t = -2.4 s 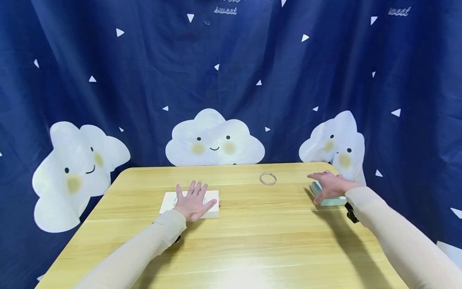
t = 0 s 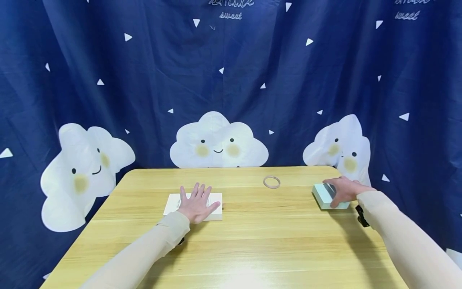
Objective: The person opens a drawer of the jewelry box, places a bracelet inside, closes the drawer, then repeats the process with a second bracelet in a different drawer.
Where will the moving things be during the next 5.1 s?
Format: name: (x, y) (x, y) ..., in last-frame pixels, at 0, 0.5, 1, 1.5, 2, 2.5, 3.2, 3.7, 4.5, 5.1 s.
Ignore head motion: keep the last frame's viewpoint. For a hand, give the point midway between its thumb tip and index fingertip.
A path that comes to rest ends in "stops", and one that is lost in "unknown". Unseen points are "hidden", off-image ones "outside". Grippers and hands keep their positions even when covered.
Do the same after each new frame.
mint green jewelry box with sliding drawer: (329, 197) (323, 195) (311, 193) (303, 193) (295, 193) (287, 194) (279, 197) (274, 199) (268, 201) (264, 203)
right hand: (327, 196) (321, 194) (309, 192) (300, 191) (292, 192) (283, 193) (273, 196) (268, 197) (261, 201) (258, 202)

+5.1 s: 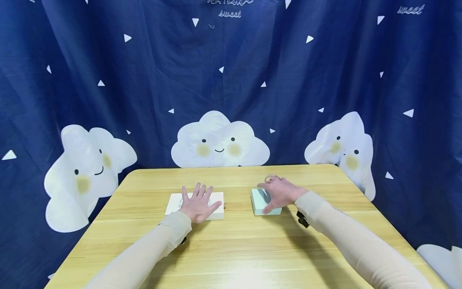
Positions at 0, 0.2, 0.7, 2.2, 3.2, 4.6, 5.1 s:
left hand: (215, 194) (214, 194) (215, 195) (265, 192) stops
right hand: (259, 201) (259, 201) (259, 200) (278, 201) (283, 200) (280, 203) (280, 204)

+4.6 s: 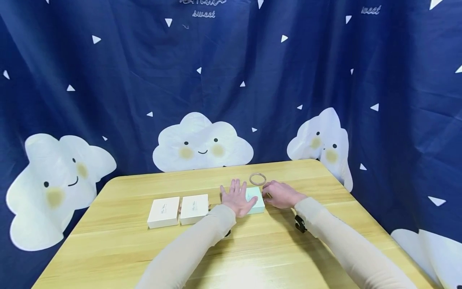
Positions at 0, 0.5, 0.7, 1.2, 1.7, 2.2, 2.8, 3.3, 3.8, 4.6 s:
right hand: (264, 201) (263, 202) (263, 202) (265, 201) (266, 201) (271, 200) (280, 198) (282, 200) (279, 192) (262, 178)

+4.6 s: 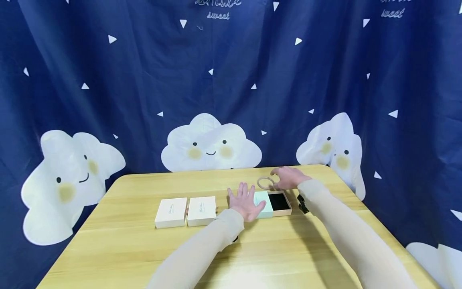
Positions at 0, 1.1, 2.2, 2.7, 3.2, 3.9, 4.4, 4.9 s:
pale pink bangle bracelet: (266, 183) (266, 183) (264, 183) (265, 183) (268, 182) (274, 184) (276, 190) (279, 196)
right hand: (271, 182) (265, 183) (261, 182) (262, 181) (264, 180) (270, 182) (273, 188) (274, 193)

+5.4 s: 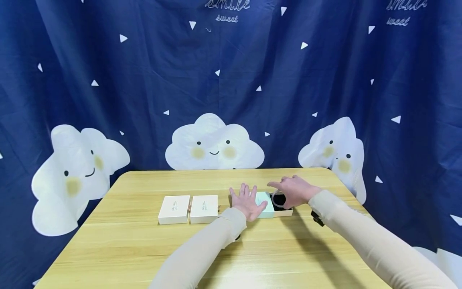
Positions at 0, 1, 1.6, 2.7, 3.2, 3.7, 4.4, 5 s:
right hand: (275, 197) (272, 201) (277, 200) (283, 202) (279, 202) (277, 202) (274, 202) (272, 201)

